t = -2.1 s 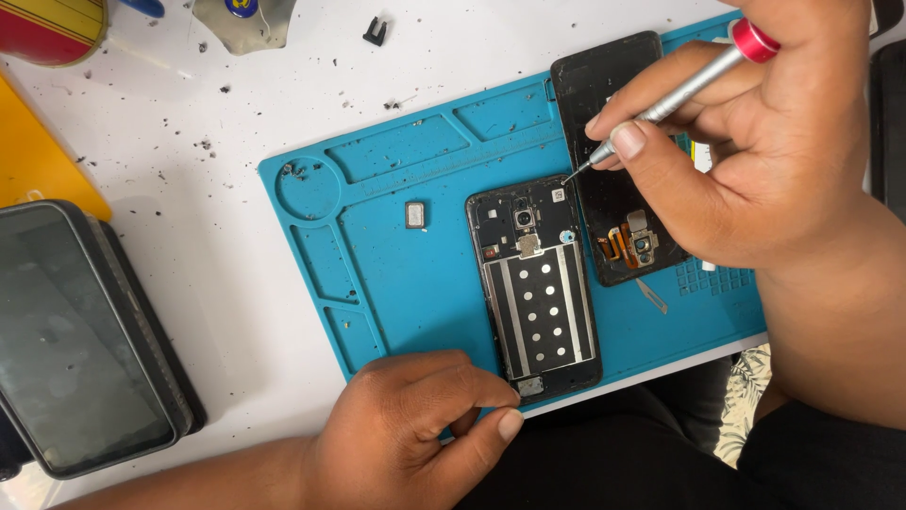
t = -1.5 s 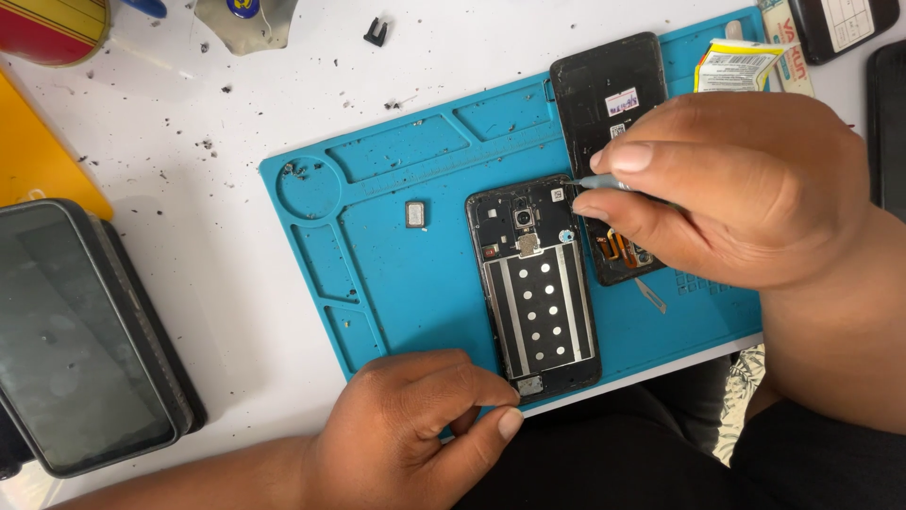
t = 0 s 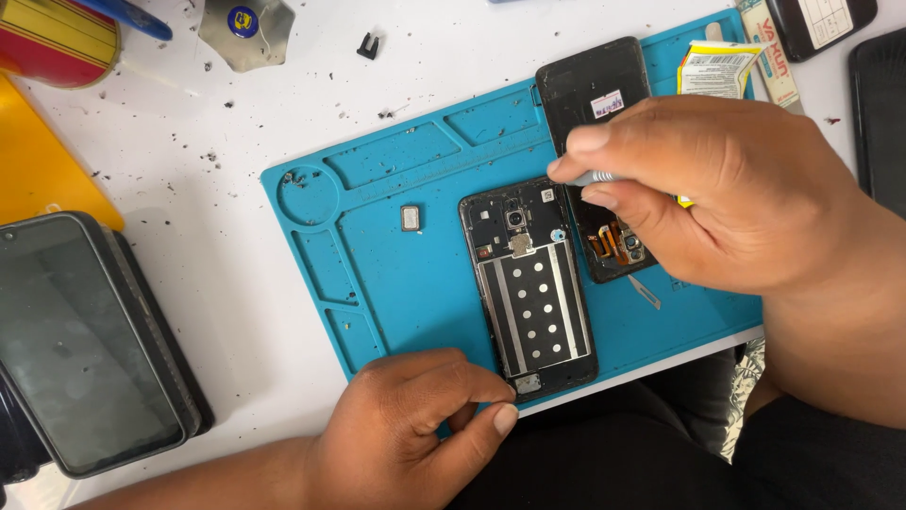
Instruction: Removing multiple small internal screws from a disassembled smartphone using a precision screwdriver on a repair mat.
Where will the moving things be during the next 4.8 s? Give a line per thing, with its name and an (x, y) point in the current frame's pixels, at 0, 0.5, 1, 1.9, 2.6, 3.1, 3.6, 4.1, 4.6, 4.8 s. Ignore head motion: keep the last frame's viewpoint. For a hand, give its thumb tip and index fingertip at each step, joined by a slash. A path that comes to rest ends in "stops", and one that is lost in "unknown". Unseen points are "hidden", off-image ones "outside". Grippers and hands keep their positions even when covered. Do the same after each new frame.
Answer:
silver precision screwdriver with red cap: (603, 176) (572, 180) (721, 61) (713, 43) (704, 57) (694, 58) (712, 44) (698, 58) (687, 123) (705, 71)
right hand: (601, 192)/(585, 143) (574, 198)/(570, 152) (676, 62)/(639, 74) (687, 35)/(661, 70) (669, 62)/(710, 29) (659, 61)/(723, 19) (674, 38)/(654, 78) (664, 60)/(642, 92) (617, 159)/(601, 143) (624, 124)/(635, 113)

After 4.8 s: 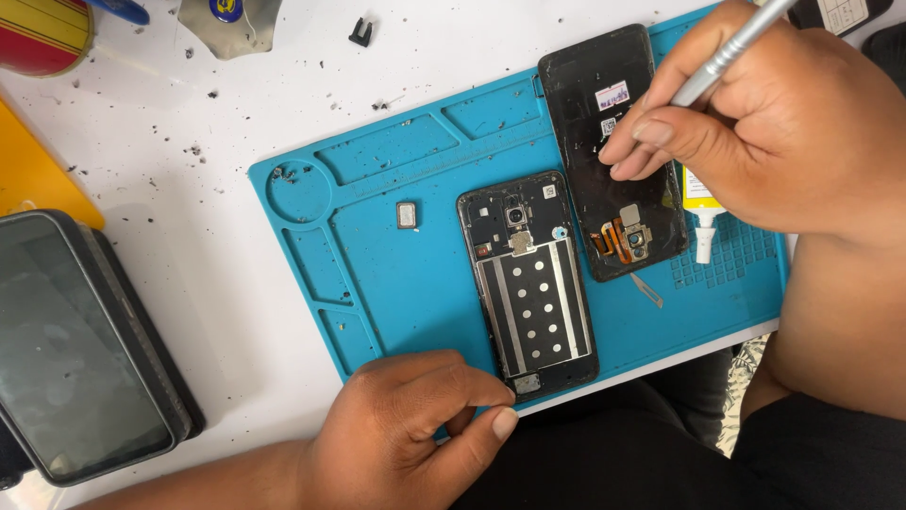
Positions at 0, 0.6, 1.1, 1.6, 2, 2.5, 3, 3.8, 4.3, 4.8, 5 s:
silver precision screwdriver with red cap: (719, 62) (707, 136) (661, 136) (661, 115) (574, 133) (572, 132) (578, 133) (552, 218) (512, 203) (526, 221) (519, 227)
right hand: (632, 118)/(643, 107) (626, 188)/(605, 131) (619, 193)/(611, 86) (612, 170)/outside (537, 176)/(601, 33) (535, 177)/(583, 40) (539, 173)/(589, 38) (529, 244)/(516, 201) (505, 237)/(507, 231) (530, 232)/(509, 181) (516, 243)/(515, 192)

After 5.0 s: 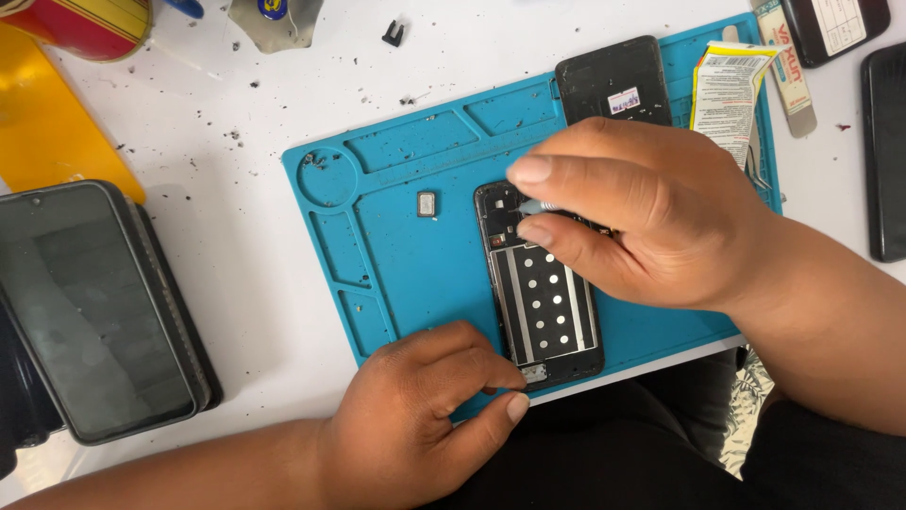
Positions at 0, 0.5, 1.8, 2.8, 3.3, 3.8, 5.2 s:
silver precision screwdriver with red cap: (538, 207) (535, 233) (570, 225) (560, 204) (738, 36) (726, 41) (691, 130)
left hand: (520, 395)/(521, 390) (530, 404)/(530, 390) (540, 282)/(518, 277) (563, 304)/(519, 225) (554, 304)/(530, 214) (553, 303)/(527, 221) (557, 296)/(522, 221)
right hand: (534, 226)/(538, 169) (530, 214)/(515, 194) (553, 229)/(556, 201) (535, 225)/(551, 172) (692, 39)/outside (684, 35)/(693, 58) (642, 142)/(622, 130)

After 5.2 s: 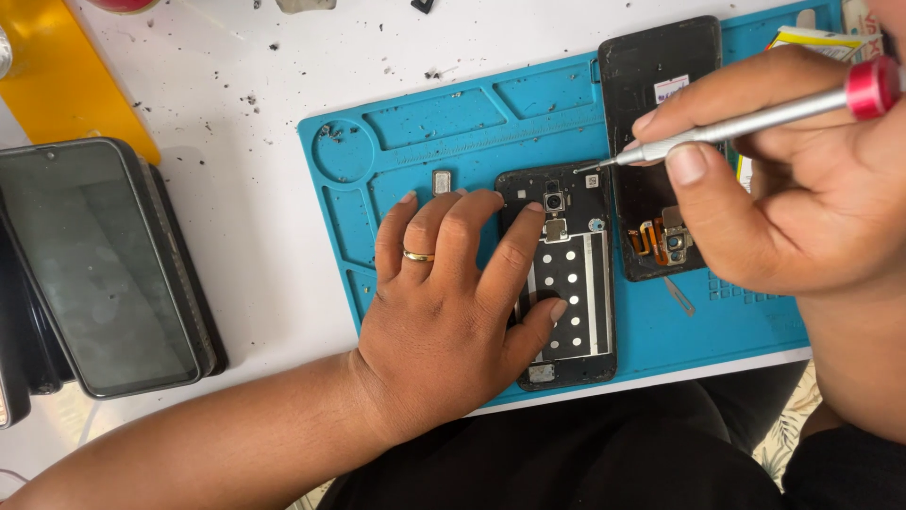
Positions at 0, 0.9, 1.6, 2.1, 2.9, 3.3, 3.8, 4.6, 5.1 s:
silver precision screwdriver with red cap: (736, 127) (698, 133) (628, 163) (626, 154) (631, 161) (626, 161) (632, 162) (620, 169) (632, 163)
right hand: (677, 138)/(656, 123) (658, 152)/(756, 13) (579, 186)/(629, 103) (603, 170)/(610, 75) (573, 182)/(616, 121) (594, 175)/(607, 96) (572, 188)/(610, 117) (596, 185)/(615, 107) (613, 168)/(627, 95)

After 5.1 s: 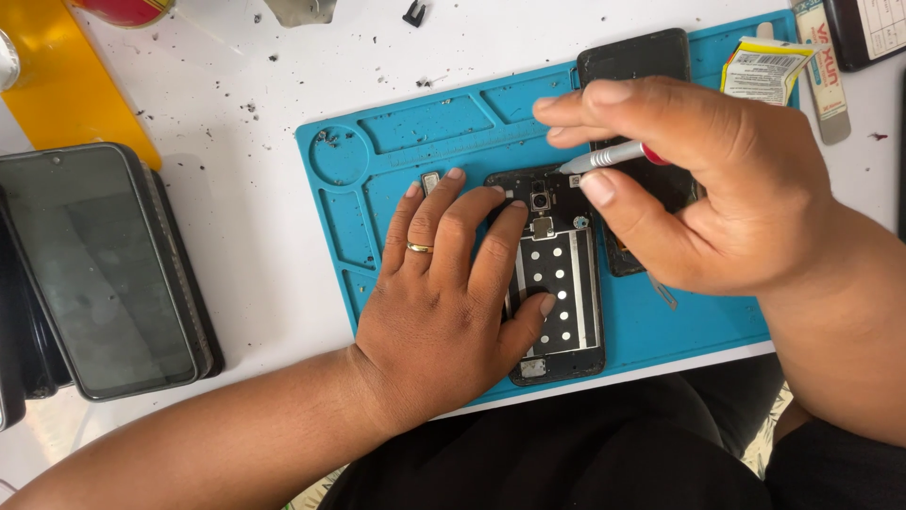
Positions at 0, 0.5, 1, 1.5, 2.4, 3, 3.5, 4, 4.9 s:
silver precision screwdriver with red cap: (609, 156) (582, 173) (765, 29) (744, 51) (752, 64) (708, 115) (658, 137) (660, 129) (656, 136)
left hand: (553, 293)/(522, 207) (554, 295)/(528, 206) (551, 292)/(536, 215) (552, 293)/(535, 213) (556, 296)/(533, 212) (585, 357)/(584, 354) (577, 348)/(585, 348) (585, 352)/(588, 350) (585, 354)/(585, 349)
right hand: (592, 162)/(600, 93) (566, 178)/(579, 143) (731, 16)/(737, 39) (706, 42)/(692, 80) (697, 72)/(684, 87) (664, 121)/outside (612, 158)/(657, 48) (620, 142)/(669, 40) (612, 156)/(657, 52)

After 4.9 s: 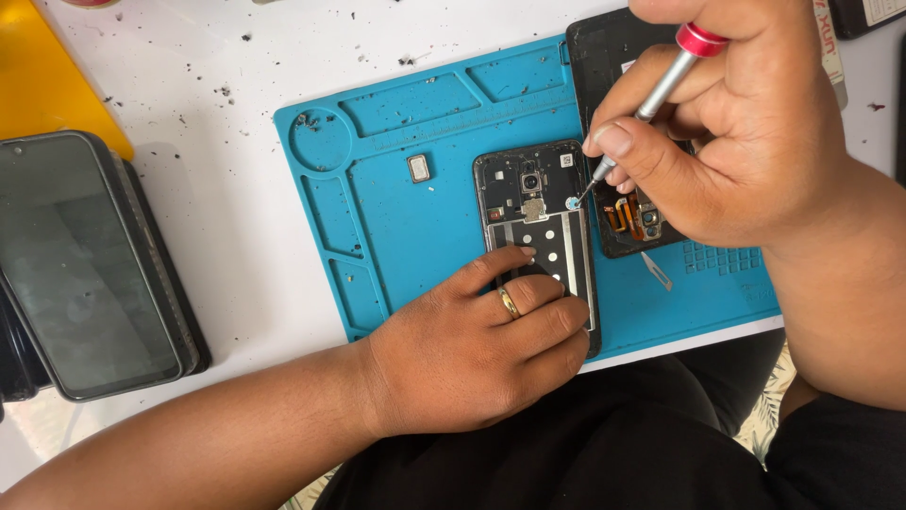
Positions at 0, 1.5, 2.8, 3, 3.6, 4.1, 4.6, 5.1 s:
silver precision screwdriver with red cap: (648, 109) (626, 196) (726, 43) (718, 49) (719, 50) (602, 97) (558, 125) (564, 130)
right hand: (603, 132)/(648, 17) (616, 193)/(615, 154) (692, 49)/(733, 9) (677, 55)/outside (676, 59)/outside (563, 118)/outside (532, 152)/(572, 5) (538, 157)/(570, 16)

